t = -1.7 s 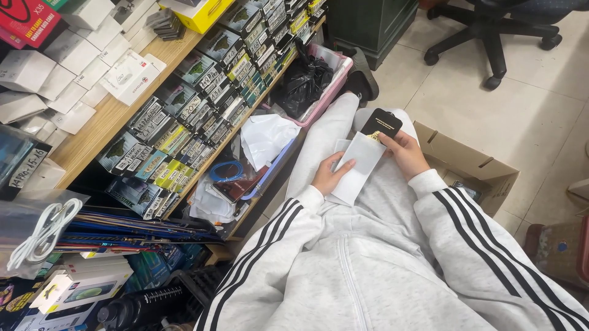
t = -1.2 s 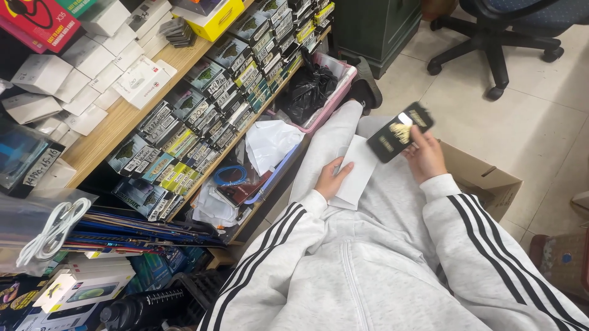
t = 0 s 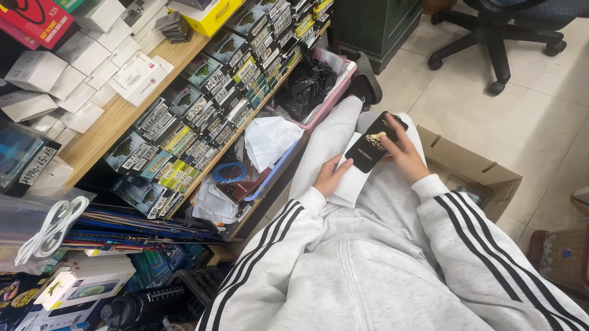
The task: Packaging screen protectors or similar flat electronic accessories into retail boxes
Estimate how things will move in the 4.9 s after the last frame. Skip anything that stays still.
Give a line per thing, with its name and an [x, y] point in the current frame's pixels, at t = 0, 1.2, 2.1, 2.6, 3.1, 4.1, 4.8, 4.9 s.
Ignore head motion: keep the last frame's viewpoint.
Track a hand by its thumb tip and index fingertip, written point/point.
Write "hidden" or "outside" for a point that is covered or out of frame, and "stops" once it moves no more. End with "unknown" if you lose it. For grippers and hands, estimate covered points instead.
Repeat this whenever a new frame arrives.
black screen protector with gold logo: [376, 142] [376, 141] [369, 137] [370, 138] [365, 134] [364, 133] [368, 136] [368, 137]
right hand: [381, 136]/[385, 113] [368, 151]/[369, 126] [359, 163]/[351, 143] [379, 142]/[390, 113] [363, 160]/[353, 150] [359, 170]/[349, 163] [354, 170]/[343, 156] [361, 159]/[352, 144]

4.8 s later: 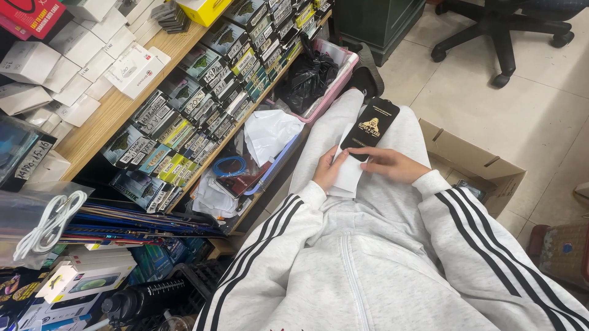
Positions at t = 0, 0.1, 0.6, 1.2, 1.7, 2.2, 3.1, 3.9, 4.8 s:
black screen protector with gold logo: [370, 129] [370, 130] [373, 131] [377, 134] [379, 135] [374, 132] [390, 116] [365, 146] hidden
white translucent sleeve: [348, 170] [348, 170] [349, 171] [351, 171] [351, 172] [356, 172] [355, 175] [354, 176] [484, 145]
left hand: [349, 149]/[353, 150] [348, 151]/[352, 151] [350, 153]/[355, 151] [352, 154]/[357, 153] [354, 156]/[358, 154] [358, 158]/[360, 154] [355, 151]/[359, 156] [354, 152]/[357, 160] [344, 146]/[358, 148]
right hand: [355, 163]/[345, 150] [363, 153]/[354, 138] [360, 156]/[351, 143] [366, 150]/[359, 132] [354, 165]/[344, 149] [376, 136]/[378, 125] [392, 125]/[395, 118] [375, 147]/[378, 120] [503, 153]/[516, 143]

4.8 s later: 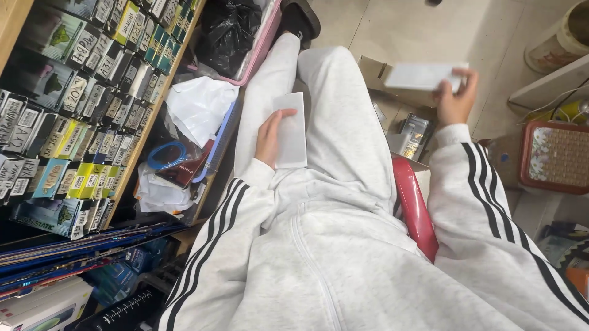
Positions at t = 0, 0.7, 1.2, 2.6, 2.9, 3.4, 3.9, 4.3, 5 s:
white translucent sleeve: [425, 76] [396, 141] hidden hidden hidden hidden hidden hidden hidden
black screen protector with gold logo: hidden hidden hidden [306, 90] [320, 69] [309, 87] [301, 89] stops
left hand: [278, 111]/[295, 110] [287, 123]/[295, 112] [291, 122]/[273, 93] [295, 121]/[298, 119] [294, 120]/[297, 122] [290, 116]/[296, 117] [285, 116]/[289, 111] stops
right hand: [444, 82]/[455, 69] [399, 147]/[402, 143] [319, 78]/[314, 69] [307, 75]/[307, 74] [320, 62]/[320, 64] [305, 76]/[308, 78] [292, 110]/[283, 90] [294, 96]/[287, 76] [292, 107]/[283, 90]

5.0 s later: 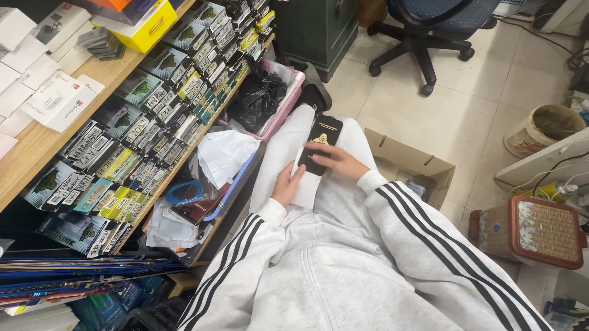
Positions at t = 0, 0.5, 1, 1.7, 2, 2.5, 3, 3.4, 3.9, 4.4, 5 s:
black screen protector with gold logo: [320, 143] [316, 141] [321, 146] [321, 146] [313, 141] [312, 141] [311, 141] [309, 139] [312, 141] [307, 140] [318, 146]
right hand: [312, 156]/[305, 143] [304, 176]/[295, 161] [322, 144]/[329, 115] [320, 144]/[322, 120] [309, 158]/[303, 138] [313, 155]/[304, 142] [309, 161]/[300, 146] [307, 167]/[298, 161] [313, 159]/[306, 140] [308, 166]/[300, 167] [322, 143]/[326, 117]

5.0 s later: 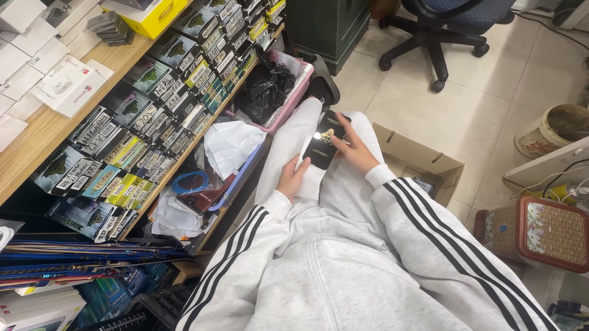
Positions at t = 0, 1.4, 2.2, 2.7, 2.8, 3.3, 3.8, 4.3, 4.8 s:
black screen protector with gold logo: [327, 139] [330, 141] [329, 140] [322, 136] [321, 136] [325, 138] [316, 132] [319, 134] [328, 139]
right hand: [331, 136]/[336, 110] [324, 145]/[318, 130] [326, 141]/[324, 119] [315, 159]/[307, 142] [313, 165]/[303, 152] [334, 136]/[343, 111] [315, 165]/[305, 160] [320, 155]/[313, 151] [320, 153]/[315, 132]

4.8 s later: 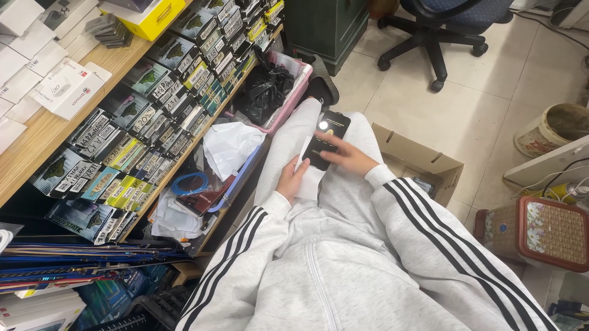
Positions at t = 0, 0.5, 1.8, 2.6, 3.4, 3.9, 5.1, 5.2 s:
white translucent sleeve: [310, 174] [312, 174] [317, 178] [322, 180] [316, 180] [318, 182] [309, 161] [307, 159]
black screen protector with gold logo: [327, 140] [329, 141] [329, 142] [335, 136] [337, 121] [330, 128] hidden hidden
left hand: [311, 157]/[315, 156] [312, 159]/[316, 158] [318, 163]/[319, 162] [309, 160]/[315, 162] [313, 158]/[316, 157] [312, 159]/[316, 157] [300, 150]/[306, 156] [300, 147]/[306, 154]
right hand: [319, 153]/[314, 132] [327, 141]/[327, 116] [327, 137]/[331, 124] [336, 131]/[333, 125] [340, 127]/[341, 117] [336, 130]/[334, 120] [316, 141]/[316, 130] [314, 140]/[314, 132]

